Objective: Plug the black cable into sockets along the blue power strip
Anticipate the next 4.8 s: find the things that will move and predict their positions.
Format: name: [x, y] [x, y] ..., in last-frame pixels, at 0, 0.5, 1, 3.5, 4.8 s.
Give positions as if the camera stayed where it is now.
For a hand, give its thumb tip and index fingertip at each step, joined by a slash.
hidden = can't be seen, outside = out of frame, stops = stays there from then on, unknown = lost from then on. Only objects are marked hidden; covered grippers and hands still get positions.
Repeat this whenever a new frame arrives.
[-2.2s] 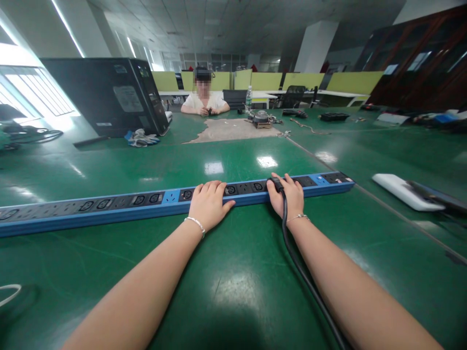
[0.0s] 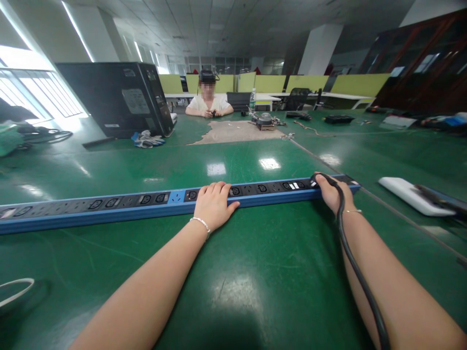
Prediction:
black power cable with plug: [320, 176] [319, 176] [321, 179] [335, 181] [324, 175]
right hand: [318, 176]/[313, 176] [317, 176]/[314, 178] [312, 178]/[308, 175] [326, 179]/[324, 174] [320, 176]/[316, 174]

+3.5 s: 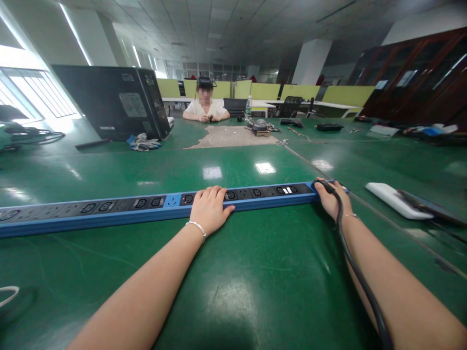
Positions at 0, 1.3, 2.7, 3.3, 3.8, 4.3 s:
black power cable with plug: [326, 186] [315, 180] [285, 180] [278, 186] [276, 192] [276, 191]
left hand: [233, 206]/[228, 191] [234, 206]/[228, 191] [233, 206]/[227, 191] [234, 206]/[227, 191] [233, 207]/[227, 190] [200, 210]/[198, 193]
right hand: [318, 185]/[316, 180] [312, 181]/[309, 179] [287, 182]/[282, 180] [272, 186]/[269, 185] [270, 191]/[272, 184] [269, 191]/[271, 184]

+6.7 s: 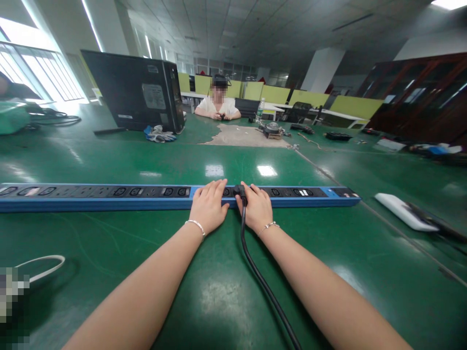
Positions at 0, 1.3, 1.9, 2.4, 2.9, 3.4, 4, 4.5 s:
black power cable with plug: [242, 193] [242, 198] [191, 184] [192, 189] [193, 194] [194, 192] [136, 183] [140, 184]
left hand: [227, 203]/[227, 182] [241, 192]/[246, 183] [195, 187]/[195, 179] [199, 192]/[200, 184] [199, 195]/[201, 187] [199, 189]/[200, 181] [145, 185]/[143, 176] [148, 187]/[145, 177]

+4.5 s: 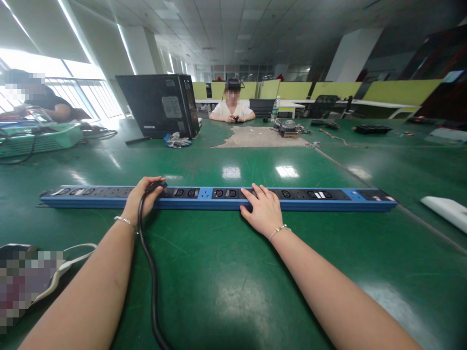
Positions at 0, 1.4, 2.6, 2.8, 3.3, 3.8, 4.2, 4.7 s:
black power cable with plug: [155, 186] [157, 194] [165, 186] [194, 189] [199, 193] [202, 195] [202, 194] [194, 184]
left hand: [162, 188]/[160, 179] [166, 195]/[167, 186] [170, 186]/[168, 177] [199, 192]/[199, 182] [206, 194]/[206, 184] [207, 195]/[210, 187] [207, 196]/[208, 187] [199, 187]/[196, 177]

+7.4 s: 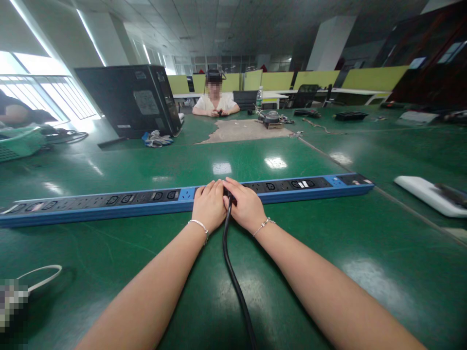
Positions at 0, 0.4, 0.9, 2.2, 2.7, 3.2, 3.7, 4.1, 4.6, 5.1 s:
black power cable with plug: [230, 195] [230, 193] [231, 190] [290, 177] [291, 182] [291, 186] [291, 184] [344, 174] [337, 174] [330, 174]
left hand: [223, 197]/[224, 184] [227, 197]/[225, 185] [228, 196]/[226, 185] [234, 200]/[226, 185] stops
right hand: [226, 198]/[221, 183] [229, 193]/[222, 183] [228, 190]/[228, 183] [285, 178]/[285, 175] [284, 181]/[282, 177] [283, 185]/[285, 176] [286, 181]/[284, 176] [345, 174]/[338, 173] unknown

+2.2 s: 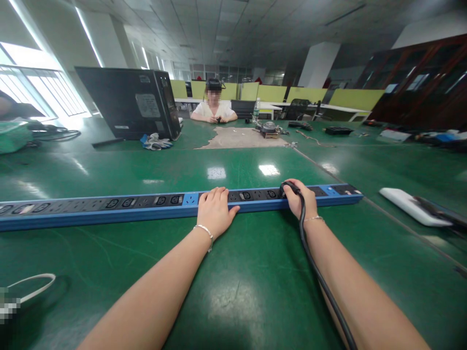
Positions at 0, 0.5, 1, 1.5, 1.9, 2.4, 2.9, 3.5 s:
black power cable with plug: [290, 186] [291, 190] [291, 194] [291, 192] [338, 184] [331, 184] [325, 184] [329, 192]
right hand: [286, 187]/[284, 183] [284, 189]/[281, 185] [284, 193]/[284, 184] [286, 189]/[284, 184] [339, 184]/[332, 183] unknown

